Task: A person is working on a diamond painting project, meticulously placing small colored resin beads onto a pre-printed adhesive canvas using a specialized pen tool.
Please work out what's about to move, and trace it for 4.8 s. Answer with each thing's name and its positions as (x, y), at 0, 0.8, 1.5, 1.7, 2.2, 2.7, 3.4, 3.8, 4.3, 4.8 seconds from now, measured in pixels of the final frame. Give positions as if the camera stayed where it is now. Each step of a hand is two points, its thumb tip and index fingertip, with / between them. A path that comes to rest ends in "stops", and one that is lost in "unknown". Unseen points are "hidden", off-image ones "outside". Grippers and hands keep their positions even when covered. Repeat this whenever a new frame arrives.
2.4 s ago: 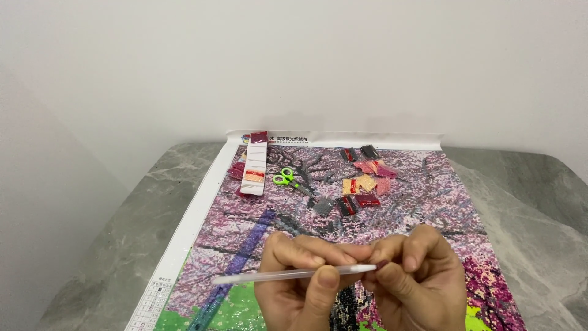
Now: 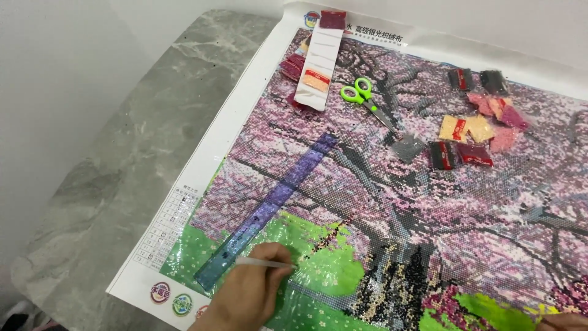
translucent white diamond painting pen: (266, 263) (261, 256) (272, 261) (272, 260) (267, 255) (319, 303) outside outside outside outside
left hand: (285, 265)/(288, 266) (278, 264)/(281, 260) (289, 267)/(287, 263) (290, 268)/(288, 262) (291, 271)/(290, 270) (348, 327)/(336, 318) outside outside outside outside
right hand: (539, 313)/(548, 309) (487, 322)/(479, 304) (478, 304)/(474, 303) (479, 299)/(477, 305) (481, 300)/(482, 302) (490, 303)/(494, 295) outside outside outside outside

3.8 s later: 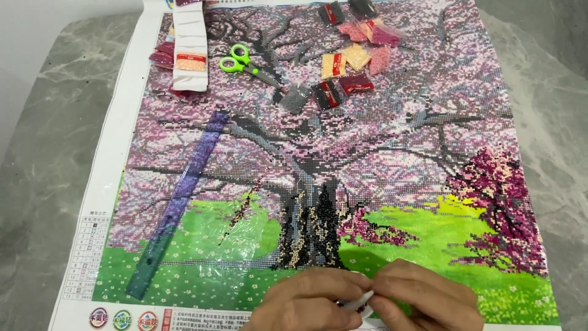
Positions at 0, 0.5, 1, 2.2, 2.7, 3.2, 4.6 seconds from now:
translucent white diamond painting pen: (347, 310) (311, 308) (302, 280) (304, 244) (313, 239) (296, 233) (290, 229)
left hand: (360, 328)/(360, 320) (357, 310)/(339, 314) (341, 301)/(329, 288) (330, 239)/(329, 236) (336, 235)/(333, 227) (325, 228)/(324, 223) (319, 226)/(316, 219)
right hand: (369, 297)/(372, 283) (369, 307)/(369, 296) (373, 316)/(367, 308) unknown

